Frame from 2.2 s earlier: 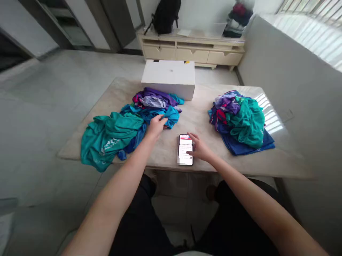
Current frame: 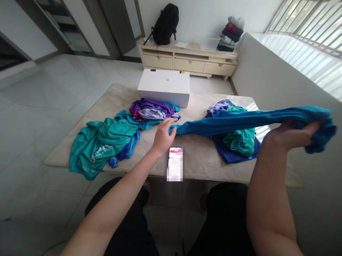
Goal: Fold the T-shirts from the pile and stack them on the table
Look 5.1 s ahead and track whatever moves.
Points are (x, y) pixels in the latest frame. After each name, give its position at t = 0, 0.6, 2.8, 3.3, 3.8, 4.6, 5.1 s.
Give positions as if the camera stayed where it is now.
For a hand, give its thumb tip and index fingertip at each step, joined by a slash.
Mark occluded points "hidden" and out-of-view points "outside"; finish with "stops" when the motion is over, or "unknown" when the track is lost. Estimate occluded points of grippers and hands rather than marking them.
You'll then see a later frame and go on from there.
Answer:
blue T-shirt: (256, 121) (248, 132) (186, 208) (185, 206) (183, 204) (264, 200) (284, 137)
smartphone: (175, 164) (169, 163) (148, 159) stops
bundle of mixed shirts: (232, 134) (232, 134) (231, 118) (121, 75) (117, 129) stops
green Suzhou Marathon T-shirt: (240, 138) (240, 138) (246, 111) (150, 67) (126, 115) stops
left hand: (175, 128)/(178, 121) (170, 170)/(161, 152) (203, 208)/(199, 203) unknown
right hand: (295, 112)/(285, 108) (298, 119)/(301, 118) (235, 117)/(239, 115) (127, 87)/(129, 70) (145, 150)/(142, 135) outside outside/(340, 66)

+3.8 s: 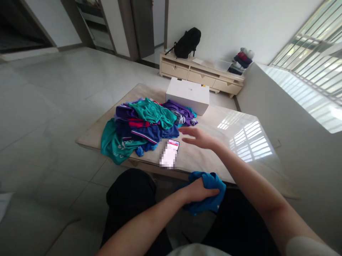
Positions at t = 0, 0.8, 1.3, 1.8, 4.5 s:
blue T-shirt: (207, 193) (281, 192) (296, 147) (273, 115) (313, 244)
smartphone: (170, 154) (170, 154) (172, 154) (179, 152) (188, 154)
left hand: (222, 196)/(217, 190) (216, 185)/(215, 172) (175, 164)/(165, 151) (183, 162)/(172, 150) (256, 235)/(245, 224)
right hand: (182, 143)/(177, 131) outside (340, 109)/(335, 106) (303, 91)/(296, 103) outside

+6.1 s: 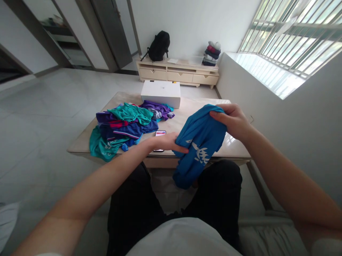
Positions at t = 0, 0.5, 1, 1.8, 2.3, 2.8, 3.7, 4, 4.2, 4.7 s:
blue T-shirt: (199, 142) (206, 125) (229, 68) (200, 133) (201, 132) (197, 133) (181, 136) (182, 136) (182, 135) (184, 137)
left hand: (190, 151)/(192, 144) (182, 89)/(179, 88) (206, 67)/(203, 78) (174, 156)/(179, 148) (177, 158)/(180, 150) (176, 161)/(182, 151) (175, 159)/(179, 156) (174, 157)/(177, 156) (173, 156)/(175, 155) (171, 157)/(174, 150)
right hand: (209, 114)/(207, 118) (240, 86)/(246, 94) (287, 53)/(275, 59) (231, 158)/(227, 147) unknown

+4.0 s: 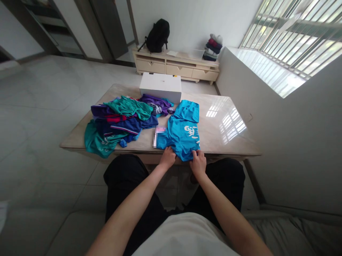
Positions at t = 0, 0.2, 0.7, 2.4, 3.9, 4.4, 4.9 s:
blue T-shirt: (183, 132) (183, 131) (186, 134) outside (195, 123) (193, 124) (203, 112)
left hand: (174, 154)/(177, 153) (174, 153)/(176, 152) (172, 154)/(174, 146) outside (187, 130)/(189, 125) (187, 146)/(189, 143) (186, 157)/(188, 157)
right hand: (192, 161)/(191, 153) (196, 155)/(196, 153) (209, 152)/(209, 149) outside (207, 120)/(209, 118) (184, 127)/(186, 120) (196, 112)/(199, 108)

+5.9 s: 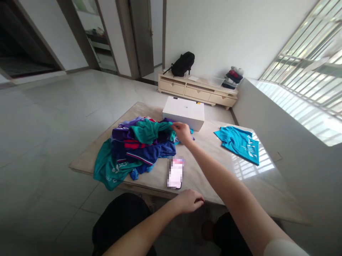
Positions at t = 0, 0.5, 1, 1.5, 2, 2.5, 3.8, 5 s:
green Suzhou Marathon T-shirt: (151, 131) (333, 180) (328, 247) outside outside (303, 255) (235, 190) outside
left hand: (205, 205)/(206, 205) (220, 205)/(219, 201) (260, 201)/(256, 192) (264, 230)/(251, 212) (298, 243)/(288, 200) (322, 215)/(280, 195) (212, 135)/(197, 124) unknown
right hand: (174, 124)/(172, 125) (322, 110)/(306, 113) outside outside outside outside/(337, 222) outside unknown

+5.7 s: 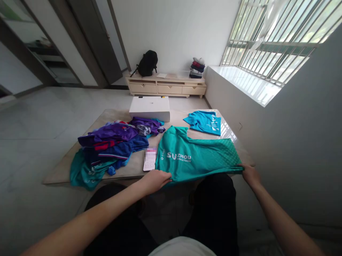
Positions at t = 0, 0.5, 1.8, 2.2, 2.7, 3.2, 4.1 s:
green Suzhou Marathon T-shirt: (197, 155) (198, 154) (199, 151) (200, 152) (179, 145) stops
left hand: (170, 180)/(167, 181) (180, 135)/(177, 135) (178, 163)/(179, 154) (180, 171)/(182, 162) (178, 174)/(179, 165) (173, 169)/(176, 164) (169, 166)/(170, 158)
right hand: (244, 170)/(236, 165) (245, 160)/(241, 157) (238, 166)/(241, 168) (243, 155)/(244, 157) (181, 141)/(184, 140) (195, 154)/(194, 151) (196, 154)/(199, 156)

